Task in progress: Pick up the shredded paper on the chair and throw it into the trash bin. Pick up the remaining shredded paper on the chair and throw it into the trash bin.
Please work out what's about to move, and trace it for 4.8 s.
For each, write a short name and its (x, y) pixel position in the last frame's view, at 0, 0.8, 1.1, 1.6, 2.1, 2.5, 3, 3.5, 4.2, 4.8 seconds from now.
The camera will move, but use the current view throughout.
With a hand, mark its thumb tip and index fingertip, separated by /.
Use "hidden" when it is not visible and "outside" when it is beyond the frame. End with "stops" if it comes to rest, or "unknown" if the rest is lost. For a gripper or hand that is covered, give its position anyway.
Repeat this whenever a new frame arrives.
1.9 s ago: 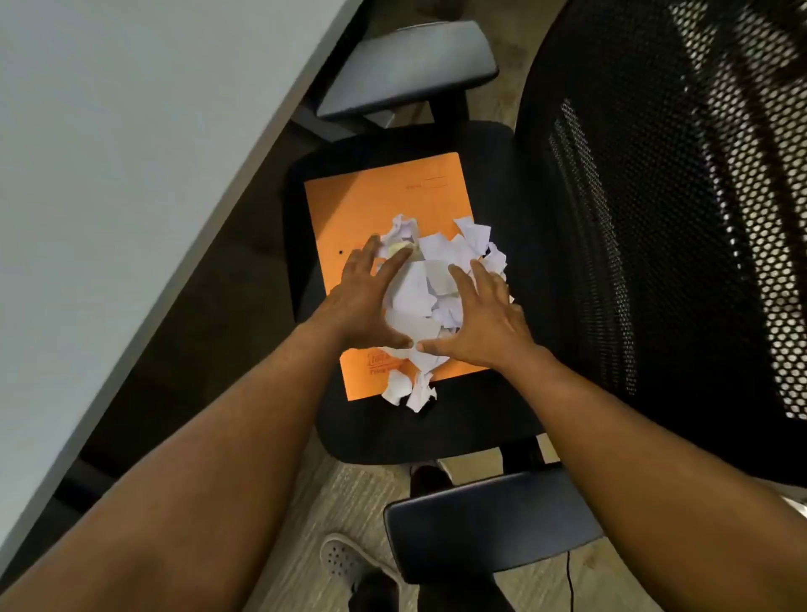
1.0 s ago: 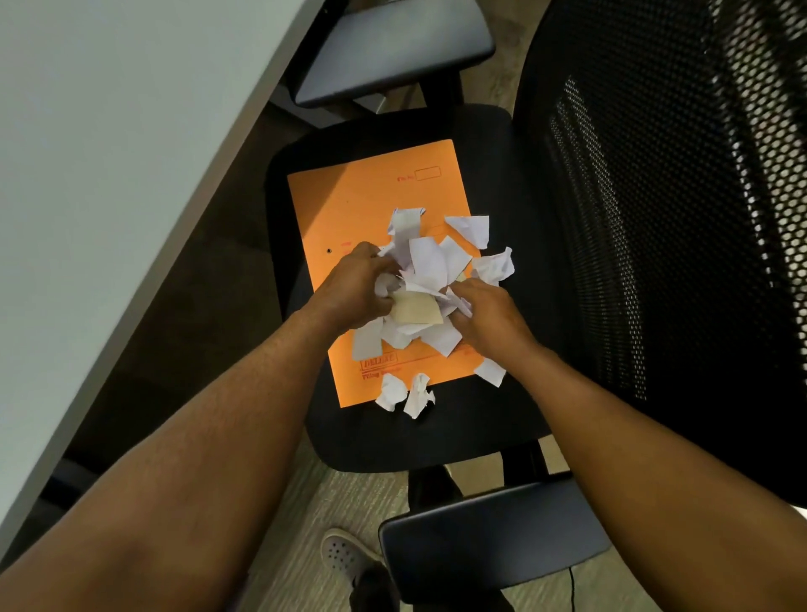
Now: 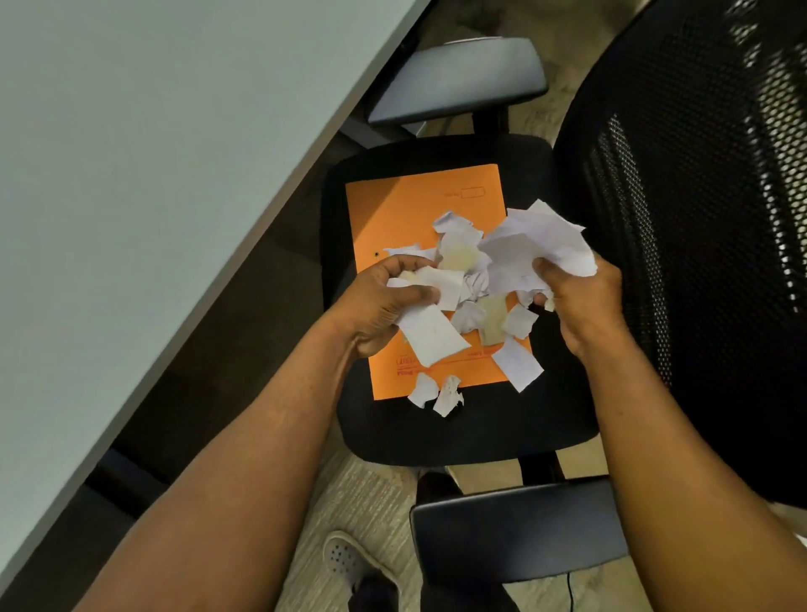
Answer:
bunch of white paper scraps: (426, 303) (301, 392) (235, 494) outside outside (183, 608) stops
bunch of white paper scraps: (536, 249) (345, 319) (240, 431) (156, 592) outside (177, 593) stops
left hand: (438, 300)/(434, 272) (271, 406)/(254, 381) (169, 546)/(149, 528) outside outside outside outside outside (386, 475)/(358, 401) (452, 405)/(451, 384)
right hand: (534, 262)/(545, 237) (335, 329)/(329, 333) (197, 465)/(173, 484) outside outside outside outside outside (430, 383)/(463, 325) (453, 304)/(502, 240)

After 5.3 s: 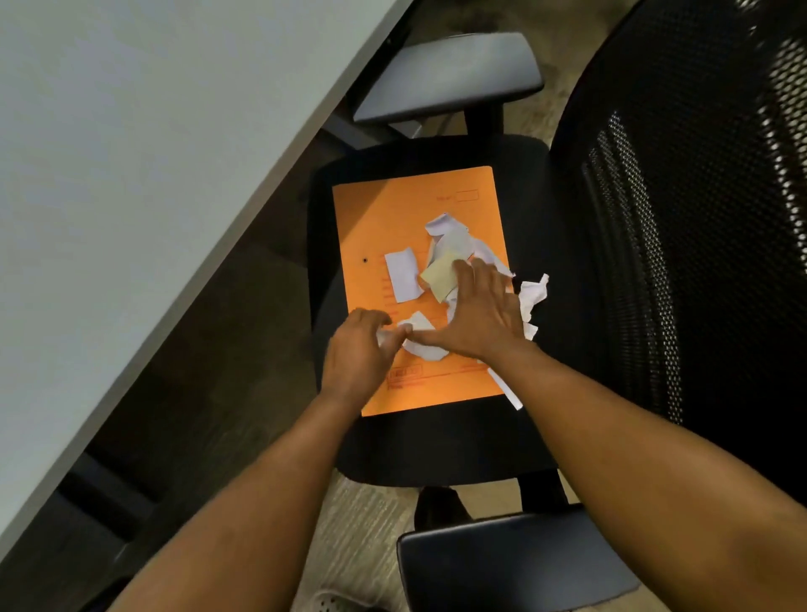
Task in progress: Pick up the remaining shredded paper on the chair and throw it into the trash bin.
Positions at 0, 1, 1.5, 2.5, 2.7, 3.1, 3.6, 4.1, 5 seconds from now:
bunch of white and yellow paper scraps: (438, 275) (433, 284) (436, 279) (206, 446) (117, 574) outside outside outside outside
bunch of crumpled paper scraps: (456, 303) (456, 320) (470, 313) (274, 406) (181, 510) outside outside outside outside
left hand: (406, 325)/(387, 314) (421, 317)/(410, 278) (420, 304)/(428, 282) (184, 494)/(164, 491) outside outside outside outside outside
right hand: (409, 332)/(459, 262) (470, 333)/(455, 303) (489, 325)/(470, 306) (264, 417)/(225, 429) (146, 536)/(105, 561) outside outside outside outside/(85, 587)

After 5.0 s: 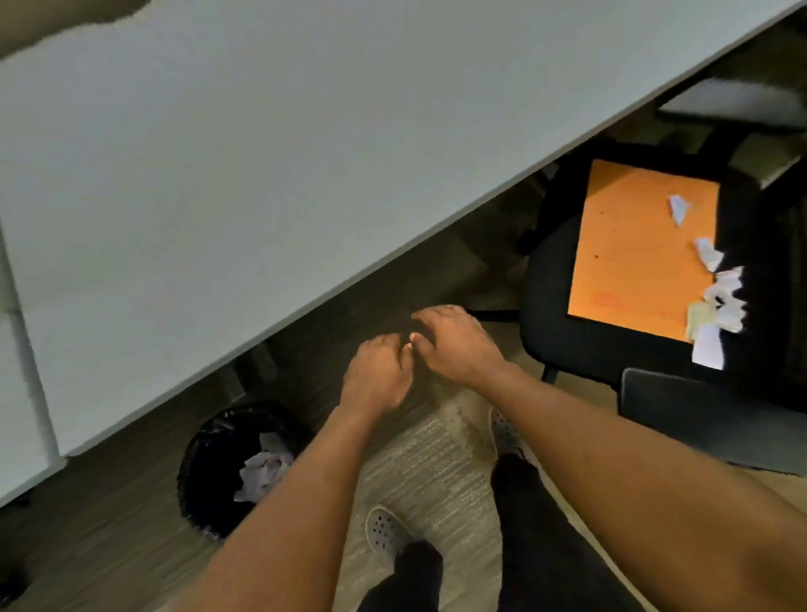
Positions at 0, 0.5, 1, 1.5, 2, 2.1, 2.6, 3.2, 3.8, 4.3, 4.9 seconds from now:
small wad of white and yellow scraps: (712, 315) (712, 315) (717, 318) (711, 317) (753, 292) (752, 290) (693, 302) (739, 262) (438, 301) (309, 473) (230, 483)
small white paper scraps: (709, 254) (709, 254) (709, 254) (705, 268) (699, 207) (698, 202) (657, 219) (610, 238) (400, 344) (247, 491) (218, 493)
left hand: (411, 345)/(411, 350) (601, 274)/(591, 249) (665, 270)/(672, 221) (700, 274)/(700, 263) (707, 233)/(711, 233) (698, 216)/(716, 198) (681, 224)/(662, 214) (621, 227)/(606, 251) (390, 322)/(399, 359) (224, 483)/(246, 510) (211, 492)/(200, 492)
right hand: (412, 333)/(413, 311) (683, 275)/(701, 265) (682, 320)/(742, 329) (695, 328)/(710, 319) (754, 301)/(763, 304) (753, 296)/(766, 298) (691, 306)/(706, 299) (733, 250)/(729, 249) (413, 291)/(429, 321) (275, 436)/(290, 461) (211, 479)/(216, 465)

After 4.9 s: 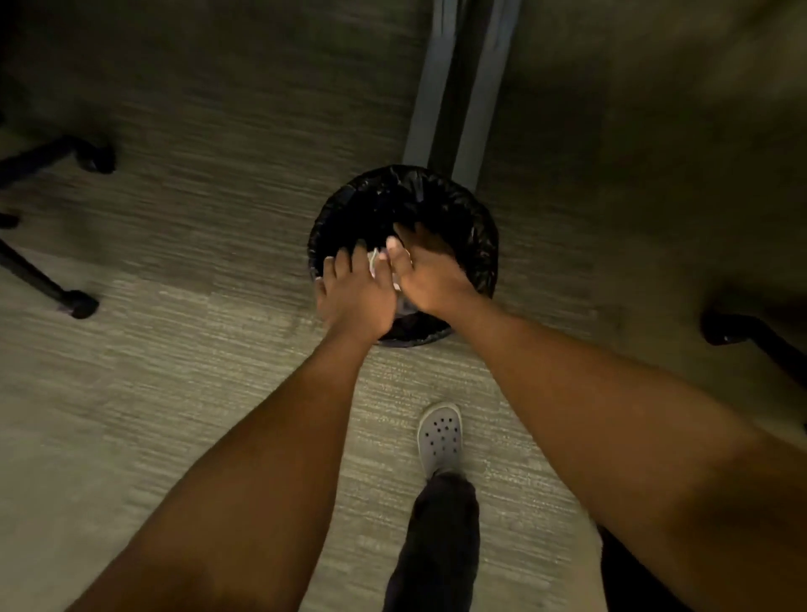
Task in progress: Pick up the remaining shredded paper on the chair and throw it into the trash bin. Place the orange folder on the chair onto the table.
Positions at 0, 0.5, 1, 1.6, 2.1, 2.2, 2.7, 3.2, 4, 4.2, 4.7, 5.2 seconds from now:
left hand: (378, 256)/(356, 242) (419, 279)/(402, 271) outside/(764, 326) outside outside outside outside unknown
right hand: (392, 240)/(396, 228) (451, 254)/(443, 264) outside unknown

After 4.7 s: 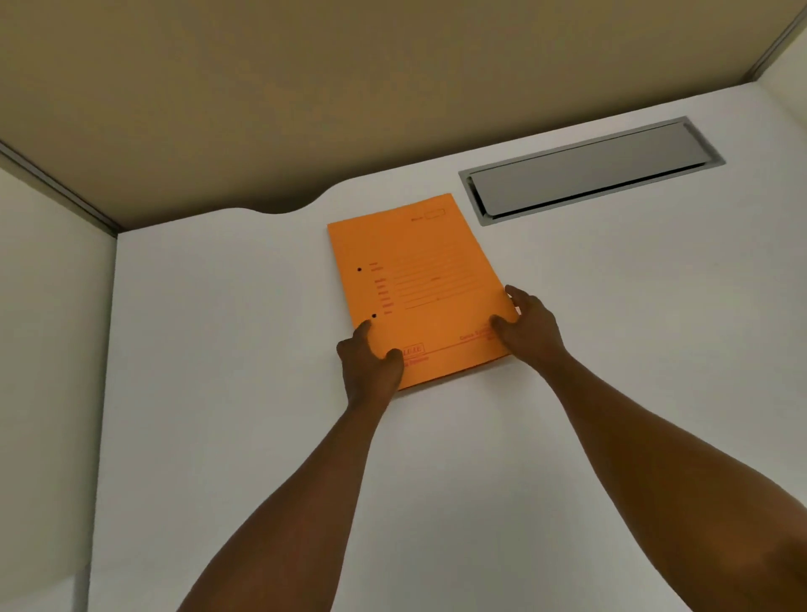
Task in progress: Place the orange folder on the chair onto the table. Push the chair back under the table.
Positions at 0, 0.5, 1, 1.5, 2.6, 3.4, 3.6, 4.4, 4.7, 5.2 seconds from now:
orange folder: (420, 286) (408, 239) (412, 239) (418, 247) stops
left hand: (392, 351)/(363, 321) (402, 317)/(372, 288) (403, 332)/(367, 300) (396, 431)/(362, 389) outside unknown
right hand: (490, 316)/(511, 288) (455, 294)/(485, 261) (454, 310)/(482, 275) (459, 418)/(487, 359) outside unknown

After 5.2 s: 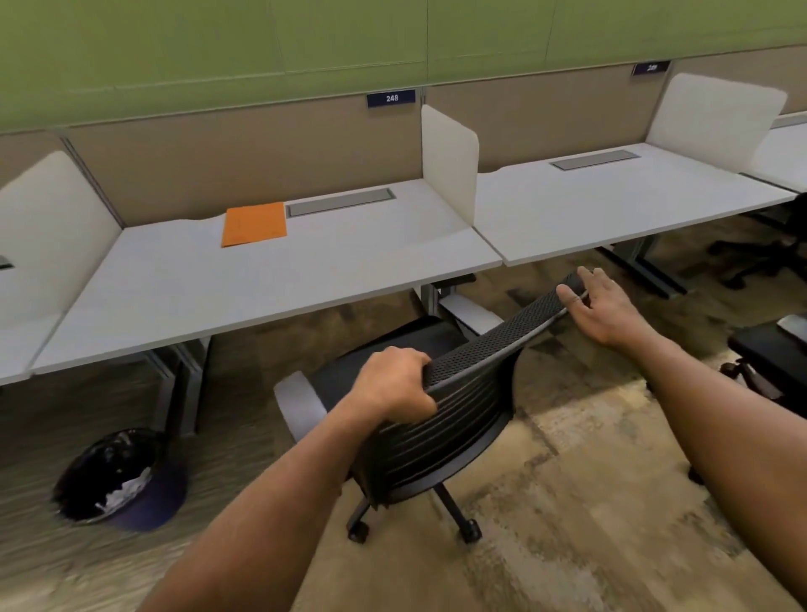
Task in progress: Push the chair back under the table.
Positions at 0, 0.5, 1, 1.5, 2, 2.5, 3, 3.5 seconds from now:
black mesh office chair: (435, 416) (401, 428) (363, 454) (305, 468) (276, 421) (275, 379) (278, 347) (282, 339)
left hand: (431, 399)/(438, 379) (320, 406)/(282, 392) (219, 456)/(198, 428) (109, 423)/(102, 376) (100, 344)/(95, 319) (129, 292)/(121, 280) (152, 256)/(145, 254) (154, 251)/(155, 253)
right hand: (559, 290)/(581, 272) (461, 337)/(482, 367) (382, 355)/(420, 363) (310, 341)/(349, 334) (278, 303)/(315, 332) (272, 259)/(298, 283) (276, 231)/(297, 254) (266, 215)/(299, 236)

